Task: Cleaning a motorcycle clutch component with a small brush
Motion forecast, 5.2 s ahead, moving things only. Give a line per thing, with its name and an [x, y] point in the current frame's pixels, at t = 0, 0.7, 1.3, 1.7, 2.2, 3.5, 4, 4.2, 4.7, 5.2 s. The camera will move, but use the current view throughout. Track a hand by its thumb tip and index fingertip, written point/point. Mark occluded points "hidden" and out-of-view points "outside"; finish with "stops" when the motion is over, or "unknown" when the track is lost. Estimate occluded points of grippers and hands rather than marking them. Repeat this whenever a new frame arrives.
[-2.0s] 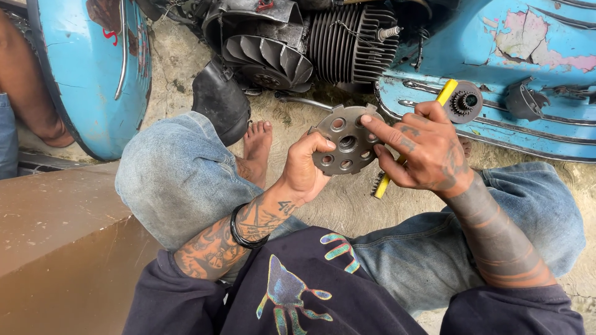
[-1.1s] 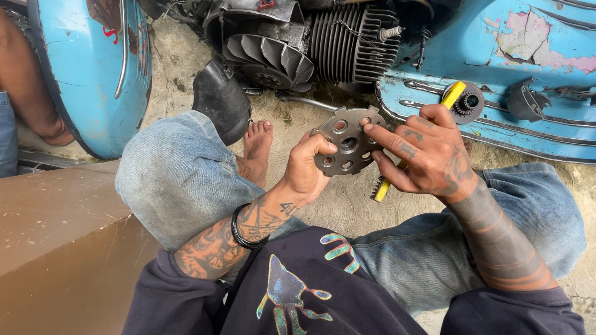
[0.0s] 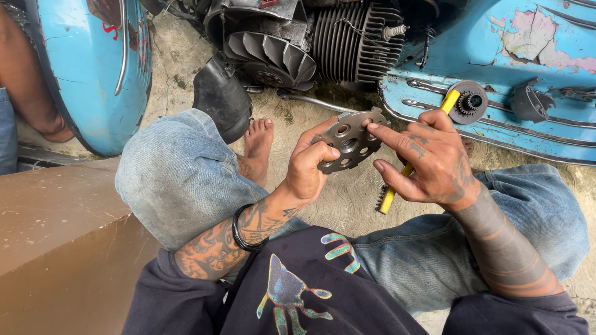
small yellow-handled brush: [418, 152] [411, 162] [408, 164] [404, 166] [400, 166] [440, 121] [421, 120] [423, 118] [419, 122] [429, 116]
left hand: [334, 151]/[337, 120] [334, 156]/[356, 123] [334, 154]/[356, 124] [332, 153]/[356, 125] [333, 156]/[354, 129] [336, 151]/[348, 134] [340, 155]/[348, 141] [340, 155]/[343, 144] [341, 155]/[337, 146] [339, 155]/[334, 146]
right hand: [376, 162]/[372, 125] [372, 172]/[369, 126] [370, 175]/[366, 124] [367, 176]/[365, 124] [362, 175]/[364, 125] [403, 122]/[414, 102] [377, 133]/[392, 115] [377, 130]/[393, 109] [368, 134]/[385, 117] [374, 127]/[394, 113]

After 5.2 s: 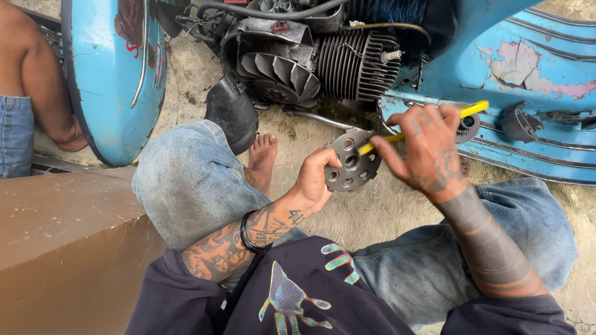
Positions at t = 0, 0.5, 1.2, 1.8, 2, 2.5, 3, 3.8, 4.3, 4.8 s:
small yellow-handled brush: [423, 128] [422, 126] [424, 123] [407, 135] [422, 127] [404, 136] [420, 123] [423, 120] [409, 130] [420, 125]
left hand: [340, 165]/[335, 156] [342, 165]/[338, 158] [342, 166]/[338, 160] [344, 169]/[338, 162] [343, 170]/[336, 163] [344, 170]/[343, 162] [343, 170]/[348, 161] [346, 172]/[346, 165] stops
right hand: [373, 138]/[391, 125] [371, 136]/[391, 124] [374, 133]/[391, 122] [360, 147]/[375, 136] [371, 136]/[389, 125] [357, 149]/[373, 137] [370, 133]/[388, 121] [369, 133]/[388, 123] [360, 146]/[377, 135] [367, 140]/[385, 131]

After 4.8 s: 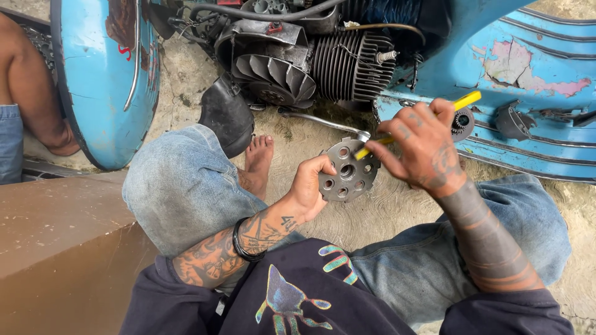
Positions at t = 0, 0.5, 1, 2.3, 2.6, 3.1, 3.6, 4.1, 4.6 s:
round metal clutch plate with holes: [347, 171] [345, 171] [345, 169] [345, 168] [344, 168] [341, 167] [337, 160] [333, 153] [332, 166]
small yellow-handled brush: [417, 126] [408, 133] [418, 127] [423, 122] [419, 121] [397, 135] [479, 102] [433, 136] [405, 148]
left hand: [339, 172]/[340, 164] [338, 171]/[339, 165] [338, 170]/[340, 163] [336, 169]/[338, 162] [334, 167]/[339, 160] [333, 168]/[339, 159] [320, 162]/[340, 143] [305, 141]/[325, 131] [305, 141]/[326, 140]
right hand: [364, 141]/[382, 132] [355, 152]/[374, 143] [361, 147]/[382, 140] [366, 139]/[389, 133] [365, 138]/[385, 131] [348, 153]/[367, 148] [429, 97]/[450, 101] [403, 142]/[408, 136] [351, 167]/[371, 151]

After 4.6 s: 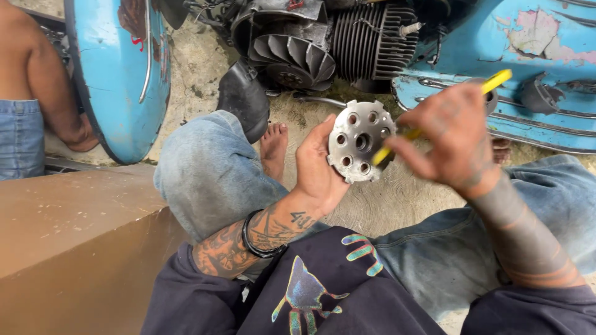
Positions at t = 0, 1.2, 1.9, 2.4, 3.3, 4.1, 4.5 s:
round metal clutch plate with holes: [362, 141] [395, 131] [421, 120] [413, 114] [392, 116] [379, 115] [389, 117]
small yellow-handled brush: [441, 117] hidden [517, 41] [474, 64] [446, 70] [445, 81] [455, 75]
left hand: [333, 117]/[356, 115] [370, 93]/[399, 96] [393, 81]/[425, 86] [391, 77]/[416, 80] [376, 86]/[394, 86] [364, 85]/[386, 89] [374, 87]/[397, 93]

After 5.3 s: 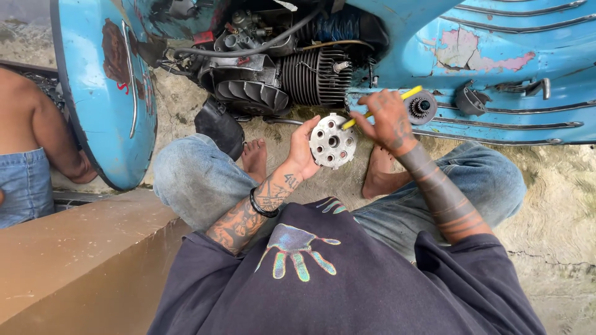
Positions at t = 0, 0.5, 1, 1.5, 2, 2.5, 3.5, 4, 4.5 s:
small yellow-handled brush: [381, 108] [371, 118] [361, 121] [368, 117] [359, 124] [366, 116] [358, 123] [364, 117] [358, 125]
right hand: [349, 117]/[356, 106] [341, 124]/[347, 113] [334, 129]/[339, 116] [339, 126]/[343, 111] [334, 133]/[338, 120] [337, 126]/[342, 115] [333, 132]/[337, 122] [335, 128]/[339, 119] [330, 132]/[335, 124]

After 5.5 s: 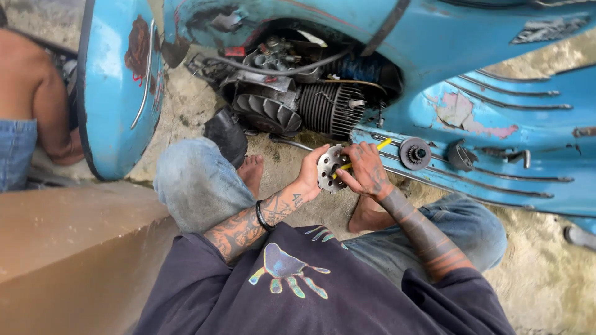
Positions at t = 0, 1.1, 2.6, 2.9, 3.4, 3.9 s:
round metal clutch plate with holes: [333, 169] [334, 187] [330, 192] [329, 190] [327, 192] [324, 193]
small yellow-handled brush: [362, 158] [367, 171] stops
left hand: [327, 145]/[342, 150] [329, 163]/[341, 167] [322, 169]/[336, 175] [322, 168]/[337, 173] [321, 170]/[335, 175] [317, 171]/[331, 178]
right hand: [336, 172]/[341, 154] [331, 188]/[347, 170] [328, 185]/[343, 164] [329, 183]/[344, 163] [328, 187]/[342, 166] [327, 186]/[342, 167]

